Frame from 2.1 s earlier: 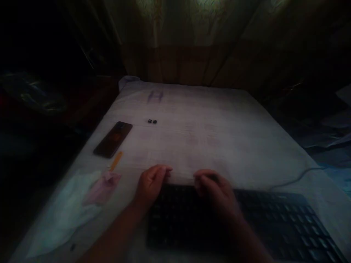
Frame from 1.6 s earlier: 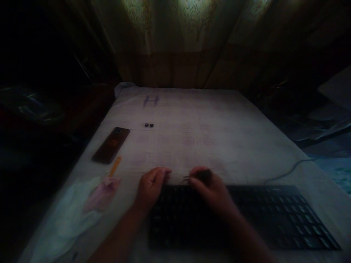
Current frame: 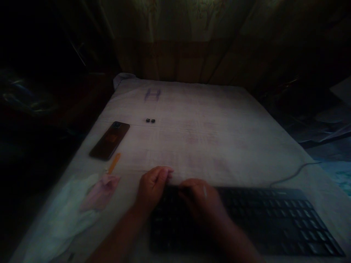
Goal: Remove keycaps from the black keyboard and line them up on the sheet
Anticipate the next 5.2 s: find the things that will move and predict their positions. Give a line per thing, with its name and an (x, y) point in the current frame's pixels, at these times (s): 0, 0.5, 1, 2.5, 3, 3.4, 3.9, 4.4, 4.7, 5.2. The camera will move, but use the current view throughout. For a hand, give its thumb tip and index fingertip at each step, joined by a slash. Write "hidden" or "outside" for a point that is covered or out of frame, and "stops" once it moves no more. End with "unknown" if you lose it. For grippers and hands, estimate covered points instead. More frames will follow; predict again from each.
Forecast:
wire keycap puller with black handle: (189, 192) (193, 189) (197, 185) (191, 174) (186, 179) (179, 186) (185, 185) (188, 182) (199, 173) (200, 171)
left hand: (166, 169)/(172, 172) (166, 169)/(173, 173) (167, 169)/(173, 172) (167, 170)/(174, 172) (167, 170)/(173, 172) (167, 170)/(173, 172) (167, 170)/(173, 172) (166, 170)/(172, 170) (167, 170)/(173, 171) (185, 193)/(183, 182)
right hand: (184, 192)/(178, 192) (185, 192)/(176, 191) (188, 188)/(184, 185) (182, 183)/(182, 184) (180, 185)/(178, 186) (179, 189)/(172, 189) (179, 188)/(174, 192) (180, 187)/(176, 190) (187, 178)/(185, 184) (188, 177)/(185, 180)

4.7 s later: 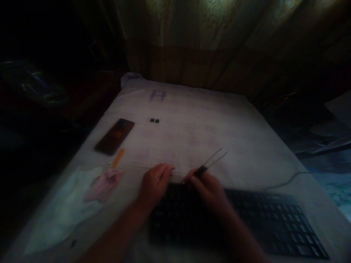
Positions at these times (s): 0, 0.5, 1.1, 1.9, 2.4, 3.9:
black keycap: (183, 182) (183, 181) (179, 179) (180, 178) (182, 177) (163, 122)
left hand: (170, 167)/(176, 169) (186, 190)/(184, 179) (182, 185)/(182, 180) (182, 183)/(184, 178) (179, 178)/(184, 173) (147, 151)/(153, 150)
right hand: (189, 175)/(187, 181) (190, 174)/(187, 178) (188, 177)/(183, 177) (209, 174)/(202, 169) (184, 179)/(179, 174) (164, 122)/(164, 122)

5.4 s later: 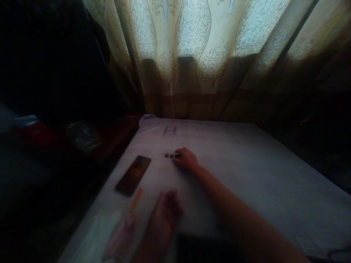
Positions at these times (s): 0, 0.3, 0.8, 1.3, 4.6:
right hand: (174, 159)/(175, 152) (172, 158)/(172, 155) (173, 157)/(173, 155) (176, 157)/(177, 156) (251, 233)/(238, 221)

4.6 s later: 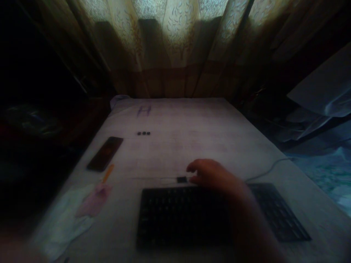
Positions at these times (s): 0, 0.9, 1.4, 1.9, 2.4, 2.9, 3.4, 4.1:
wire keycap puller with black handle: (182, 180) (223, 164) (209, 176) (193, 160) (187, 149) (197, 129) (182, 147) (173, 153)
black keyboard: (217, 214) (214, 214) (223, 219) (213, 195) (204, 181) (198, 178) stops
right hand: (193, 178)/(187, 173) (224, 169)/(222, 173) (211, 178)/(214, 185) (195, 163)/(198, 168) (188, 150)/(191, 154) (188, 136)/(186, 137) (171, 153)/(172, 153) (166, 159)/(165, 159)

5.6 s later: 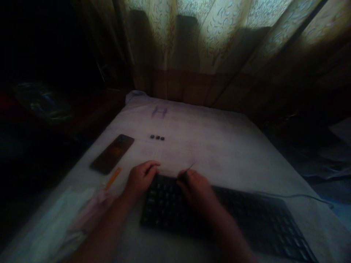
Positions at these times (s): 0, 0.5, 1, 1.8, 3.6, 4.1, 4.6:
wire keycap puller with black handle: (184, 176) (189, 175) (198, 169) (193, 171) (183, 195) stops
black keycap: hidden hidden hidden (178, 177) (169, 169) (170, 169) (167, 167)
left hand: (155, 167)/(159, 165) (156, 168)/(162, 166) (157, 168)/(161, 166) (174, 182)/(175, 177) (164, 171)/(164, 169) (164, 171)/(164, 168) (162, 169)/(162, 166)
right hand: (180, 182)/(177, 181) (182, 180)/(180, 179) (184, 176)/(184, 175) (181, 178)/(180, 176) unknown

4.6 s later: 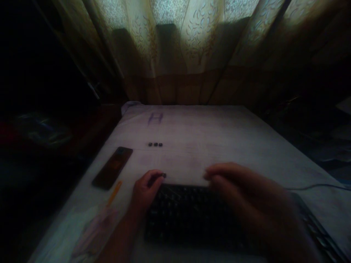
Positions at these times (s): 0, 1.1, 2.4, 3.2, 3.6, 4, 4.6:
black keycap: (164, 175) (173, 172) (164, 146) stops
left hand: (161, 177)/(162, 174) (157, 173)/(161, 173) (147, 168)/(153, 169) (147, 168)/(152, 170) (147, 168)/(152, 170) (149, 168)/(153, 170) (150, 169)/(154, 170)
right hand: (202, 178)/(194, 174) (179, 173)/(175, 171) (168, 146)/(166, 144) (170, 147)/(168, 143) (183, 163)/(179, 163) (193, 209)/(187, 205) (197, 211)/(195, 206)

